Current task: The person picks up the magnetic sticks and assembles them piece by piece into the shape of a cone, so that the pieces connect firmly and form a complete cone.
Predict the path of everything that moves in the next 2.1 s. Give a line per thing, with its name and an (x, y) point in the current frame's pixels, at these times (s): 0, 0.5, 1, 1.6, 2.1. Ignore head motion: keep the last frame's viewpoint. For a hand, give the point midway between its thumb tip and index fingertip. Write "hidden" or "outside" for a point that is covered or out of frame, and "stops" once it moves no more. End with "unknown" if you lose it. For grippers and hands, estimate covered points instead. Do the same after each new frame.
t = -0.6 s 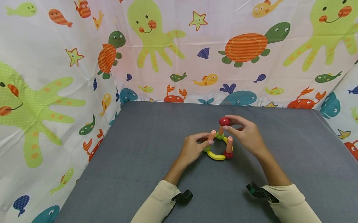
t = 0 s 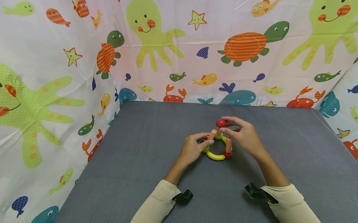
right hand: (221, 124) (218, 127) (228, 129) (228, 148) (227, 145)

